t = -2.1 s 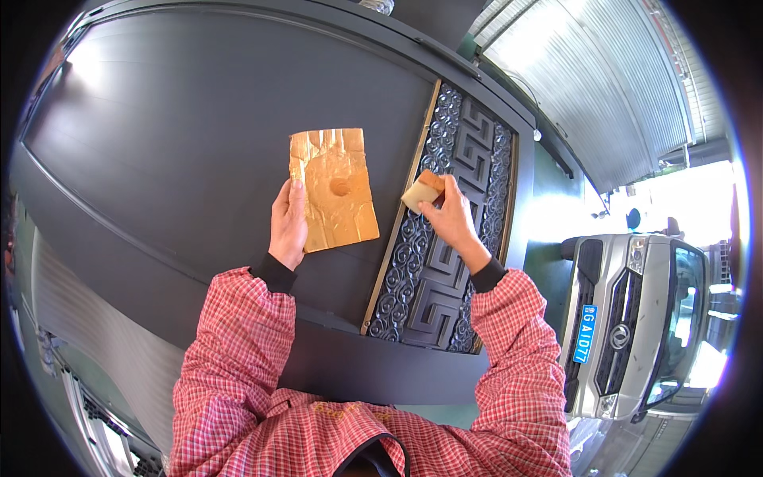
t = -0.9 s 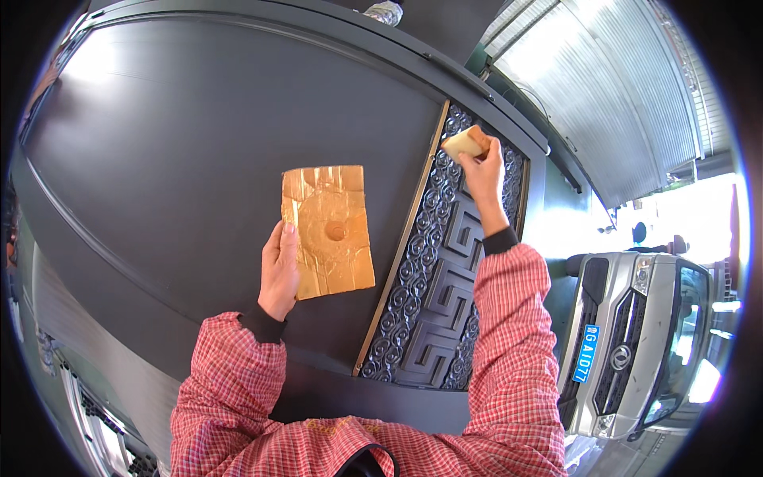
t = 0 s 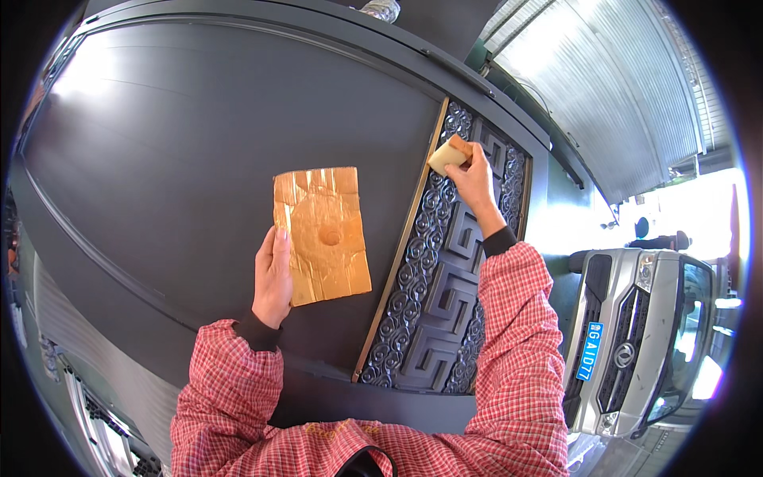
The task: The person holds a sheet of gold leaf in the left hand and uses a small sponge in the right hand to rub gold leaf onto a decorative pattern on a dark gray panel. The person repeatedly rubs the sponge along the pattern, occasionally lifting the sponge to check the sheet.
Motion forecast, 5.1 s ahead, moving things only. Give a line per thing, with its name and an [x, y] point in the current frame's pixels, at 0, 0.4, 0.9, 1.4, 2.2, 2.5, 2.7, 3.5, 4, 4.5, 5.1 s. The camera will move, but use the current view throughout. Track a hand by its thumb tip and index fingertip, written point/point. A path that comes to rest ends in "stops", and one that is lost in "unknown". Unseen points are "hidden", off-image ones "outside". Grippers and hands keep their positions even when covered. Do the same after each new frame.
small gold-stained sponge: [449, 155] [450, 148] [440, 199] [433, 213] [451, 180] [427, 212] [414, 271] [417, 232] [425, 233] [434, 232] [412, 297]
right hand: [445, 164]/[458, 147] [446, 158]/[461, 143] [435, 208]/[450, 190] [431, 217]/[445, 198] [443, 190]/[461, 175] [423, 222]/[440, 204] [410, 284]/[427, 257] [414, 246]/[427, 218] [420, 245]/[435, 227] [426, 244]/[444, 226] [406, 310]/[422, 288]

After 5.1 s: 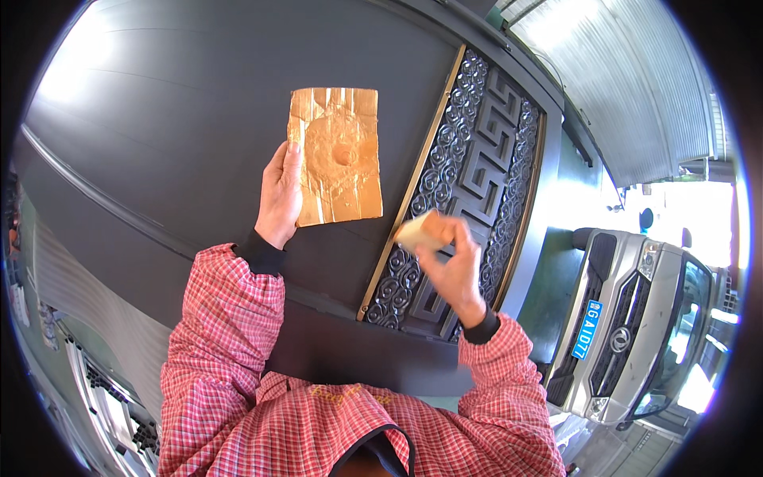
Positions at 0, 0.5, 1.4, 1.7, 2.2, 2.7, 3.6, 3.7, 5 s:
gold-coated rectangular sheet: [337, 155] [337, 155] [339, 154] [349, 162] [354, 167] [343, 168] stops
small gold-stained sponge: [424, 233] [407, 264] [393, 291] [428, 198] [393, 179] [490, 71] [484, 56] [484, 56] [475, 65]
left hand: [292, 142]/[313, 146] [295, 144]/[307, 138] [298, 138]/[315, 143] [308, 141]/[327, 142] [313, 147]/[335, 149] [301, 155]/[320, 154] stops
right hand: [418, 247]/[435, 223] [408, 270]/[422, 247] [392, 302]/[402, 276] [423, 212]/[443, 189] [398, 193]/[401, 166] [483, 76]/[499, 68] [481, 59]/[493, 52] [480, 59]/[492, 52] [471, 70]/[483, 64]

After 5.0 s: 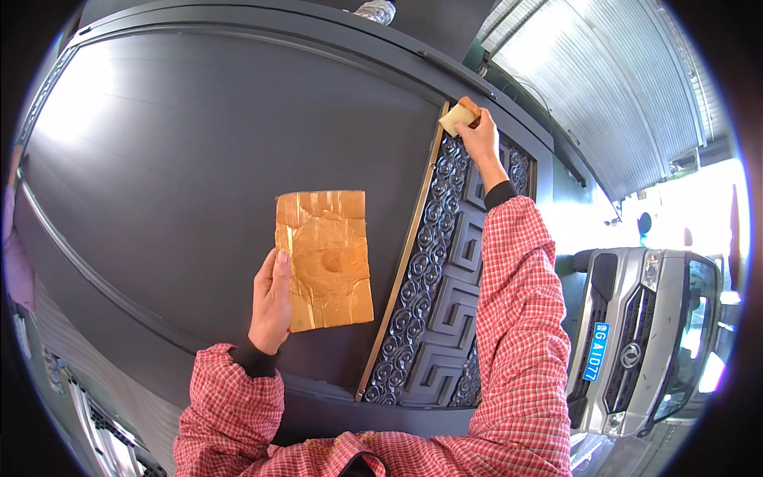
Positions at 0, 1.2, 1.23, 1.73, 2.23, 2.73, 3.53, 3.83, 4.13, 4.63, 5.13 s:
gold-coated rectangular sheet: [324, 259] [324, 257] [323, 257] [325, 255] [326, 253] [323, 245] [316, 237] [295, 278] [295, 359] [381, 427] [449, 418]
small gold-stained sponge: [459, 117] [440, 190] [437, 198] [433, 206] [440, 205] [429, 283] [487, 365] [518, 377] [527, 379] [550, 381] [568, 339]
left hand: [281, 252]/[301, 244] [280, 250]/[301, 248] [280, 250]/[301, 247] [282, 245]/[304, 243] [282, 242]/[303, 243] [276, 235]/[298, 233] [270, 231]/[290, 221] [254, 284]/[268, 265] [279, 382]/[271, 344] [389, 455]/[357, 413] [460, 442]/[433, 413]
right hand: [454, 123]/[466, 114] [436, 198]/[448, 177] [436, 203]/[448, 182] [428, 218]/[444, 199] [434, 218]/[449, 200] [420, 299]/[441, 281] [473, 378]/[494, 362] [505, 388]/[525, 370] [517, 390]/[534, 372] [541, 390]/[554, 374] [565, 352]/[572, 324]

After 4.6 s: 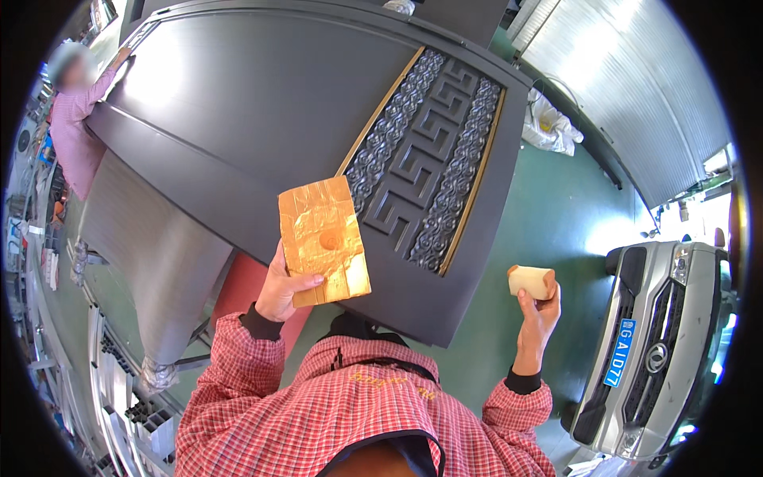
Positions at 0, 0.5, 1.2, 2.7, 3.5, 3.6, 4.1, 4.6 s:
gold-coated rectangular sheet: [323, 241] [395, 263] [432, 269] [394, 363] stops
small gold-stained sponge: [532, 281] [550, 237] [466, 245] [354, 212] [351, 210] [350, 211] [350, 210] [356, 216]
left hand: [322, 276]/[308, 223] [406, 304]/[381, 256] [460, 301]/[407, 263] [437, 363]/[388, 379] stops
right hand: [520, 290]/[536, 276] [546, 248]/[554, 223] [476, 246]/[464, 232] [362, 217]/[346, 208] [362, 213]/[343, 204] [361, 214]/[342, 206] [361, 213]/[342, 204] [368, 218]/[347, 212]

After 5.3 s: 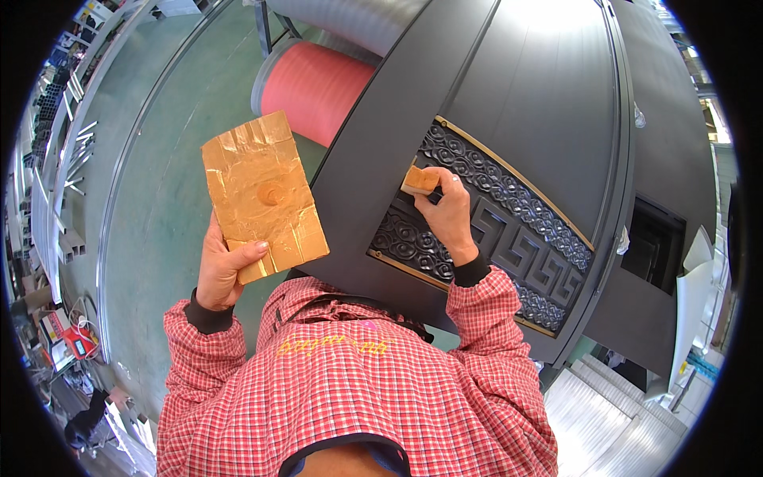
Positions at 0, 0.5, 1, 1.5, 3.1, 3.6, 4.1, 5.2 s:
gold-coated rectangular sheet: [265, 197] [264, 197] [265, 197] [265, 198] hidden [275, 199] [327, 214] [294, 205]
small gold-stained sponge: [420, 181] [411, 198] [439, 170] [427, 161] [421, 172] [419, 206] [394, 208] [412, 203]
right hand: [420, 192]/[425, 173] [411, 209]/[415, 190] [436, 181]/[447, 161] [427, 176]/[433, 154] [420, 183]/[426, 165] [419, 216]/[427, 197] [393, 225]/[397, 192] [412, 213]/[419, 195]

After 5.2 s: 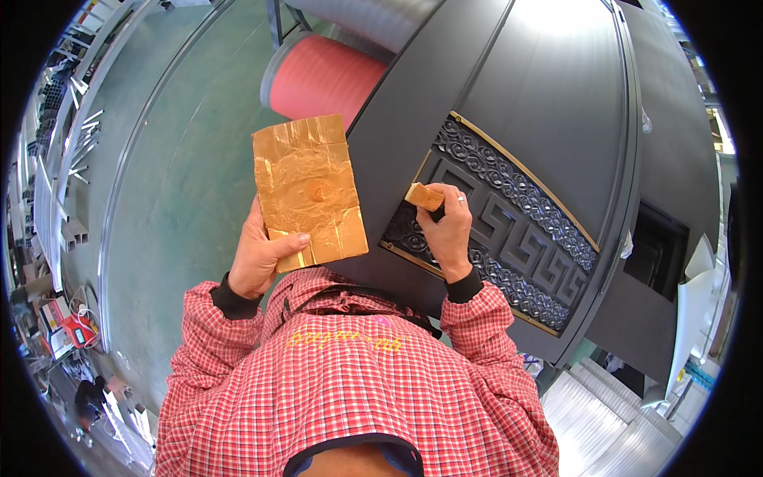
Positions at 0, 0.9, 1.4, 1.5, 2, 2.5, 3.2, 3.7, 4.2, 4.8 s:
gold-coated rectangular sheet: [309, 193] [306, 193] [309, 194] [308, 194] [307, 192] [307, 191] [312, 197] [346, 211] [376, 217] [335, 199]
small gold-stained sponge: [424, 197] [429, 195] [431, 193] [428, 195] [449, 158] [435, 170] [441, 204] [455, 205] [407, 234] [434, 201]
left hand: [307, 239]/[289, 180] [305, 238]/[287, 179] [306, 238]/[286, 180] [306, 238]/[286, 180] [305, 238]/[286, 179] [304, 236]/[285, 178] [310, 243]/[294, 183] [342, 255]/[332, 194] [362, 260]/[356, 200] [329, 236]/[319, 183]
right hand: [424, 206]/[432, 189] [428, 205]/[435, 188] [428, 203]/[434, 187] [426, 205]/[432, 188] [445, 168]/[457, 153] [433, 182]/[441, 163] [439, 212]/[444, 196] [446, 220]/[459, 200] [417, 242]/[420, 219] [436, 212]/[442, 197]

